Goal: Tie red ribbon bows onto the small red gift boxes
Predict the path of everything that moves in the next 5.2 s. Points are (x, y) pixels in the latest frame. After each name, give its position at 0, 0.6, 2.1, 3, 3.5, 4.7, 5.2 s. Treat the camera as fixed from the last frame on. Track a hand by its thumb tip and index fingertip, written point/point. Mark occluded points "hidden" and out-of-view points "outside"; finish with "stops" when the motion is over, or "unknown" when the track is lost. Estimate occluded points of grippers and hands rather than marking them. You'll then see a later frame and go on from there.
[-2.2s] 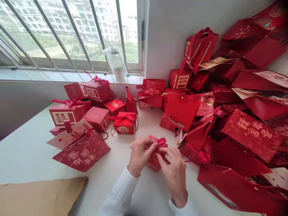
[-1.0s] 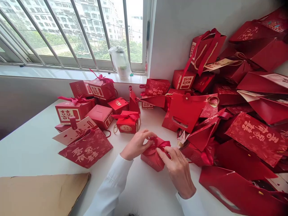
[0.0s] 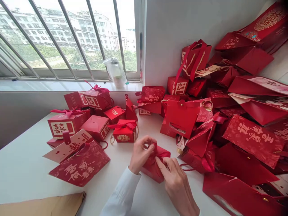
left hand: (153, 145)/(156, 144) (151, 144)/(152, 148) (147, 146)/(149, 150) (149, 146)/(151, 148) (148, 146)/(151, 147) (147, 147)/(148, 153) (144, 149)/(147, 147)
right hand: (168, 168)/(156, 156) (168, 169)/(155, 156) (161, 156)/(163, 156) (162, 161)/(166, 159) (161, 162)/(167, 159) (161, 151)/(169, 158) (160, 149)/(168, 157)

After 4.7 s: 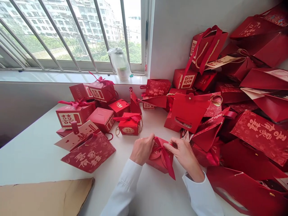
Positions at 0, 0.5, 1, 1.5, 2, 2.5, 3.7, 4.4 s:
left hand: (151, 139)/(152, 145) (149, 141)/(152, 139) (162, 145)/(163, 148) (156, 141)/(153, 135) (152, 143)/(145, 152) (151, 152)/(143, 158) (158, 146)/(158, 152) (160, 159)/(158, 160)

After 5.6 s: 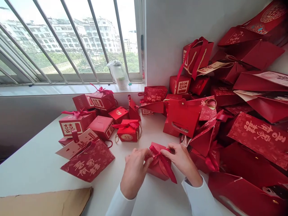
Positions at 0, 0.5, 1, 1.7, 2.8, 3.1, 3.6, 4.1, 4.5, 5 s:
left hand: (150, 156)/(152, 162) (150, 154)/(150, 164) (156, 153)/(155, 162) (153, 156)/(158, 159) (150, 167)/(148, 173) (139, 171)/(139, 175) (155, 154)/(156, 158) (157, 156)/(158, 158) (157, 152)/(160, 156) (157, 156)/(161, 159)

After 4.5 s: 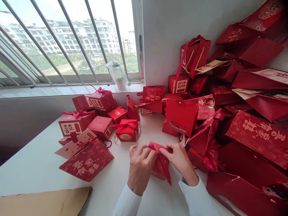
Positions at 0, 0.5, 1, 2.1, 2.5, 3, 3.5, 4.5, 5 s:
left hand: (154, 152)/(157, 156) (154, 156)/(159, 159) (150, 144)/(148, 148) (151, 145)/(151, 150) (150, 145)/(151, 150) (148, 145)/(149, 145) (155, 152)/(152, 145) (155, 153)/(158, 155) (156, 152)/(157, 156)

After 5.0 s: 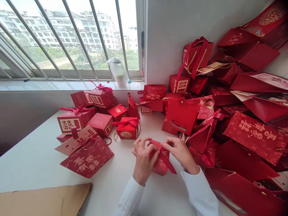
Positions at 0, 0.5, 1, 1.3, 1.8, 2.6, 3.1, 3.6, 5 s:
left hand: (157, 150)/(158, 153) (149, 139)/(150, 142) (153, 140)/(150, 146) (154, 137)/(151, 143) (152, 148)/(149, 151) (154, 149)/(154, 154) (157, 149)/(157, 151) (156, 151)/(159, 151) (155, 152)/(155, 156)
right hand: (163, 143)/(169, 150) (165, 138)/(164, 134) (148, 162)/(145, 153) (153, 169)/(146, 160) (168, 154)/(162, 151) (161, 148)/(158, 150) (161, 148)/(159, 150) (161, 148)/(158, 150) (170, 152)/(163, 151)

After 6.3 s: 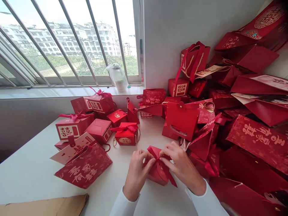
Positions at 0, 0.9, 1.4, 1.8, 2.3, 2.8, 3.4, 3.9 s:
small red gift box with ribbon bow: (158, 166) (158, 165) (158, 167) (157, 166) (158, 167) (159, 167) (154, 174) (157, 175)
left hand: (153, 156)/(154, 163) (155, 157)/(154, 166) (155, 160)/(154, 166) (154, 160)/(155, 165) (154, 159)/(155, 164) (153, 162)/(156, 165) (149, 167)/(151, 170) (151, 161)/(148, 170)
right hand: (162, 156)/(161, 160) (163, 155)/(162, 159) (162, 157)/(160, 161) (163, 157)/(161, 162) (164, 157)/(163, 162) (164, 155)/(163, 160) (161, 167)/(159, 172) (161, 161)/(161, 168)

